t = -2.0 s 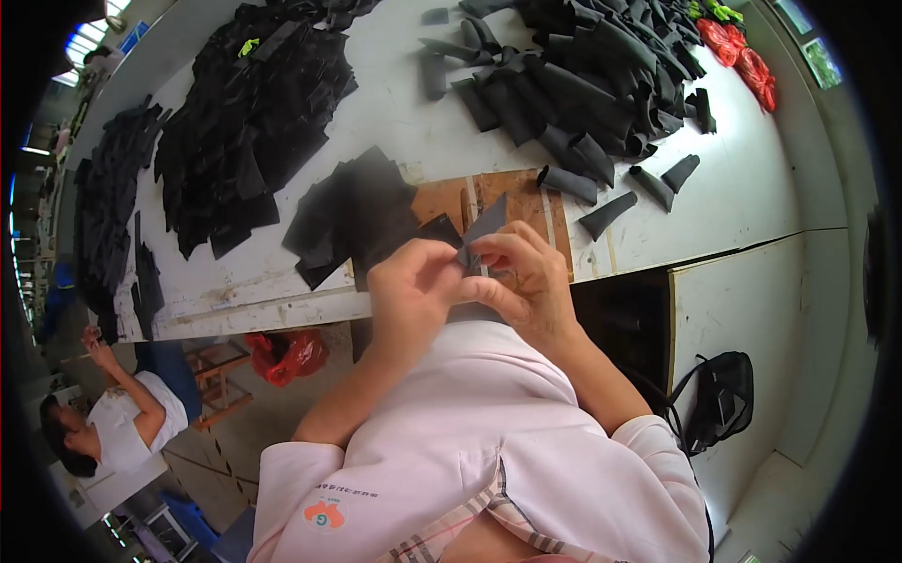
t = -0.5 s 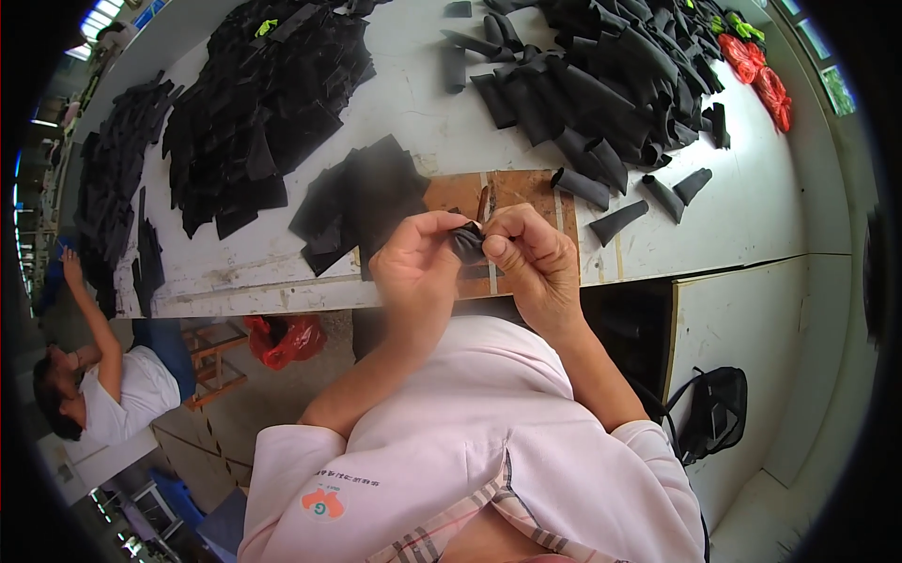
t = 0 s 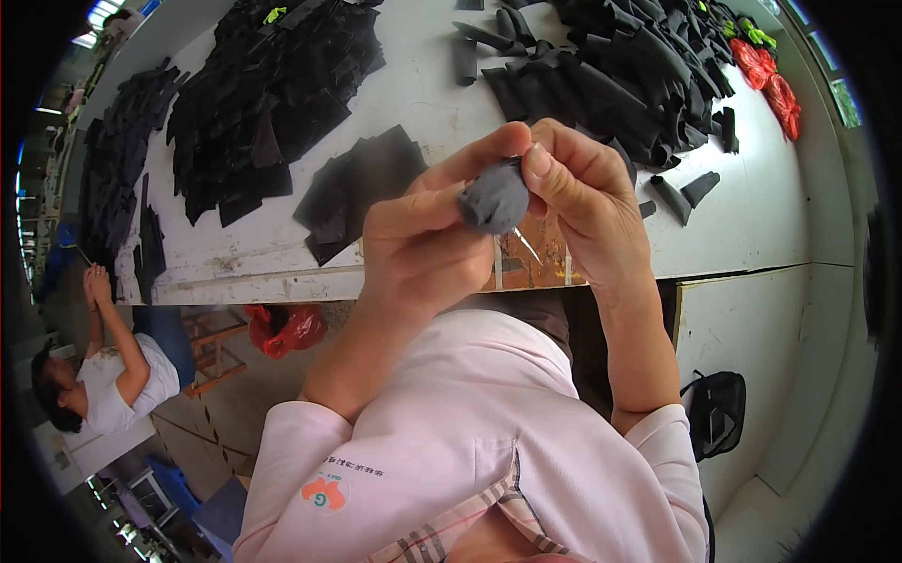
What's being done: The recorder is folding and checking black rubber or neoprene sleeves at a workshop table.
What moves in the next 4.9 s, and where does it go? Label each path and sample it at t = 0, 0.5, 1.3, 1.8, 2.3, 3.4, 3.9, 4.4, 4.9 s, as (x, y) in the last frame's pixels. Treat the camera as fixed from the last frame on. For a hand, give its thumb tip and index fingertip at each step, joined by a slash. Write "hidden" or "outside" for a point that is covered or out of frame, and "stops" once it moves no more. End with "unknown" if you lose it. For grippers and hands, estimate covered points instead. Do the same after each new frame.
black rubber sleeve: (493, 198) (490, 212) (498, 214) (495, 197) (494, 182) (507, 201) (472, 188) (483, 191) (587, 153)
left hand: (458, 204)/(521, 139) (479, 201)/(491, 163) (489, 213)/(486, 173) (486, 196)/(492, 180) (515, 201)/(519, 184) (473, 177)/(491, 172) (426, 160)/(445, 167) (452, 163)/(466, 156) (426, 207)/(434, 201)
right hand: (534, 155)/(526, 188) (502, 177)/(502, 203) (493, 174)/(496, 203) (515, 189)/(510, 182) (486, 218)/(498, 205) (489, 222)/(500, 216) (480, 224)/(500, 221) (479, 222)/(502, 222) (566, 172)/(564, 142)

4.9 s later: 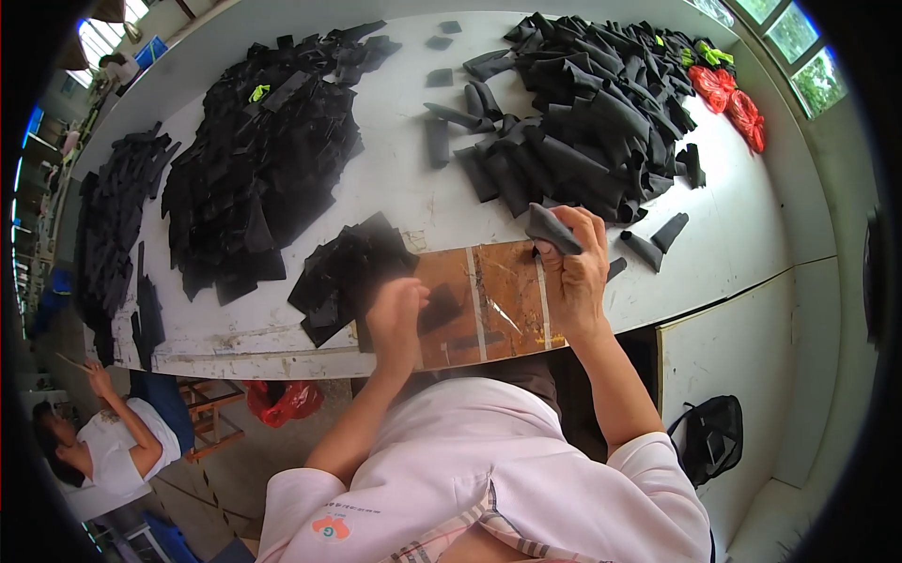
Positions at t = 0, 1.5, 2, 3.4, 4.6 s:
black rubber sleeve: (440, 307) (437, 313) (450, 332) (444, 324) (456, 332)
left hand: (411, 291)/(417, 284) (430, 340)/(426, 325) (430, 349)/(430, 341) (429, 342)/(429, 336) (451, 353)/(441, 351)
right hand: (535, 250)/(531, 222) (551, 134)/(554, 130) (408, 86)/(428, 58) (398, 82)/(409, 69) (459, 338)/(463, 326)

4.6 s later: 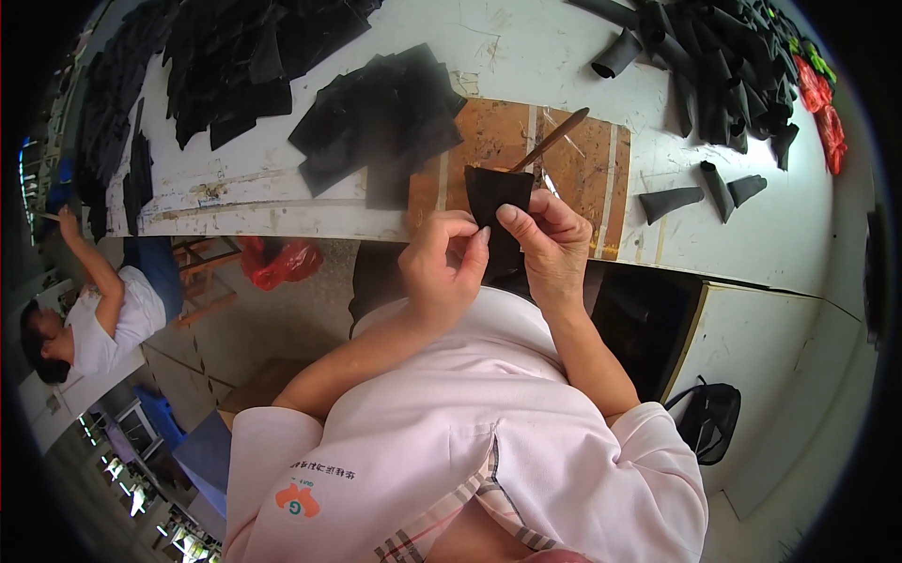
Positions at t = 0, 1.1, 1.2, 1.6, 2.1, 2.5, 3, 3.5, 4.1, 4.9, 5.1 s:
black rubber sleeve: (499, 204) (497, 266) (497, 267) (510, 196) (480, 182) (504, 185) (526, 224) (534, 121) (584, 140) (565, 142) (576, 150)
left hand: (483, 232)/(471, 226) (469, 246)/(476, 241) (464, 248)/(472, 242) (477, 212)/(475, 207) (473, 206)/(469, 187) (476, 204)/(481, 184) (529, 234)/(541, 203) (495, 105)/(522, 96) (577, 135)/(585, 114) (585, 170)/(577, 154) (578, 155)/(593, 133)
right hand: (500, 214)/(506, 200) (502, 255)/(506, 245) (498, 256)/(503, 246) (491, 222)/(509, 202) (506, 208)/(506, 203) (515, 211)/(515, 224) (557, 208)/(560, 212) (567, 113)/(559, 147) (601, 135)/(586, 131) (545, 172)/(537, 167) (545, 169)/(538, 150)

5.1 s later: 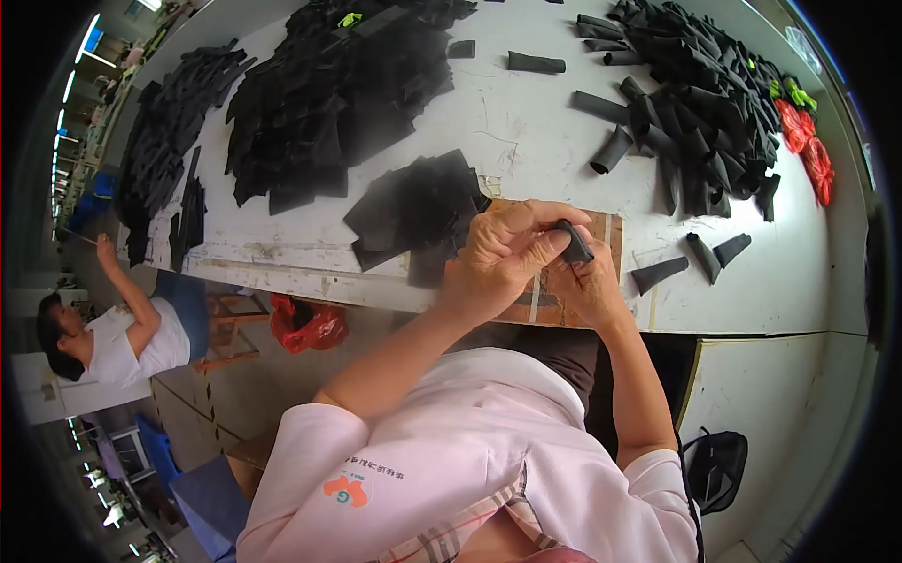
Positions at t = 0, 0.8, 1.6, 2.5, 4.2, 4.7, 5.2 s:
black rubber sleeve: (572, 242) (529, 238) hidden hidden hidden hidden hidden
black rubber sleeve: hidden hidden (480, 211) (516, 345) (542, 265) (554, 236) (547, 241)
left hand: (570, 247)/(580, 231) (500, 216)/(515, 215) (462, 244)/(462, 239) (506, 318)/(504, 313) (529, 265)/(540, 251) (526, 223)/(549, 211) (526, 228)/(532, 208)
right hand: (552, 258)/(546, 243) (545, 260)/(566, 266) (517, 277)/(518, 287) (514, 332)/(514, 319) (558, 266)/(562, 276) (576, 218)/(568, 241) (561, 224)/(550, 244)

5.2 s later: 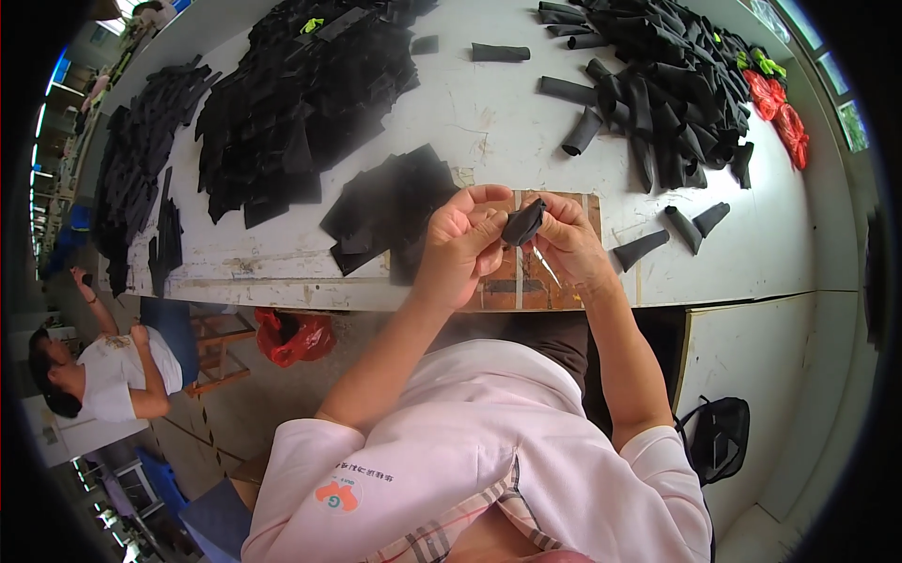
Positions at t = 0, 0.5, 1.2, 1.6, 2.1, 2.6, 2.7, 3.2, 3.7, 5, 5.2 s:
black rubber sleeve: (523, 222) (516, 221) (530, 223) (534, 219) (543, 221) (522, 217) (543, 213) (548, 217) (510, 216) hidden hidden
black rubber sleeve: hidden hidden hidden hidden hidden hidden hidden hidden hidden (490, 244) (458, 288)
left hand: (501, 211)/(505, 192) (507, 212)/(500, 182) (519, 204)/(524, 202) (517, 208)/(524, 202) (527, 211)/(530, 201) (527, 224)/(528, 198) (550, 228)/(551, 204) (554, 233)/(549, 224) (475, 195)/(490, 192) (488, 281)/(482, 279) (505, 318)/(500, 315)
right hand: (535, 204)/(527, 225) (523, 206)/(519, 231) (516, 246)/(535, 224) (530, 237)/(538, 221) (529, 240)/(544, 230) (522, 246)/(529, 242) (529, 240)/(534, 236) (526, 239)/(529, 241) (520, 241)/(534, 243) (495, 246)/(484, 258) (472, 271)/(475, 271)

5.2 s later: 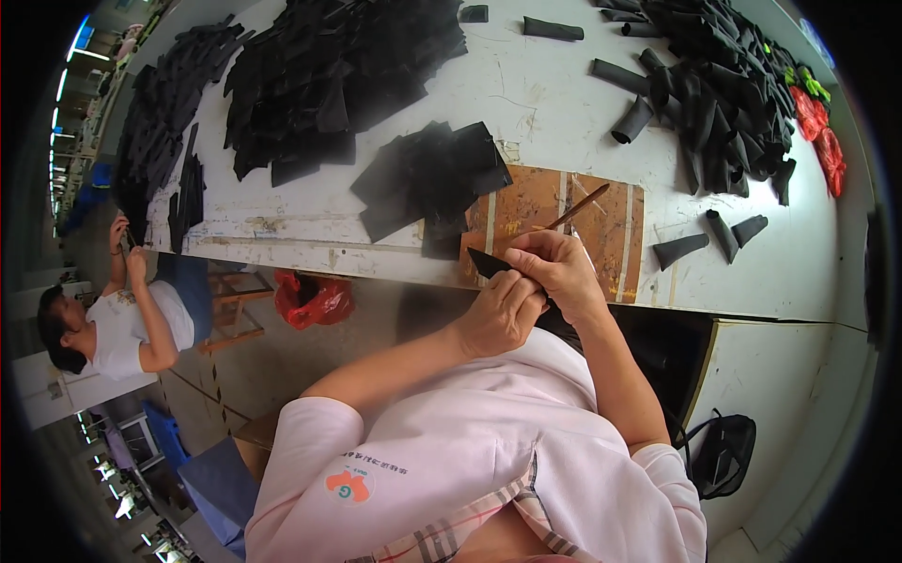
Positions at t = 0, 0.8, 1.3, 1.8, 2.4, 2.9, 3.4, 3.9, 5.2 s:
black rubber sleeve: (493, 266) (562, 288) (551, 295) (561, 234) (541, 239) (565, 259) (581, 185) (579, 208) (593, 201)
left hand: (538, 303)/(534, 299) (517, 242)/(533, 245) (530, 276)/(536, 273) (537, 246)/(539, 244) (517, 237)/(523, 221) (561, 284)/(577, 235) (554, 168)/(589, 147) (564, 202)/(567, 175) (605, 214)/(601, 207)
right hand: (511, 250)/(512, 249) (567, 267)/(569, 273) (558, 274)/(560, 271) (547, 257)/(553, 244) (552, 239)/(553, 254) (592, 245)/(582, 255) (618, 163)/(603, 191) (591, 186)/(577, 202) (562, 229)/(567, 229)

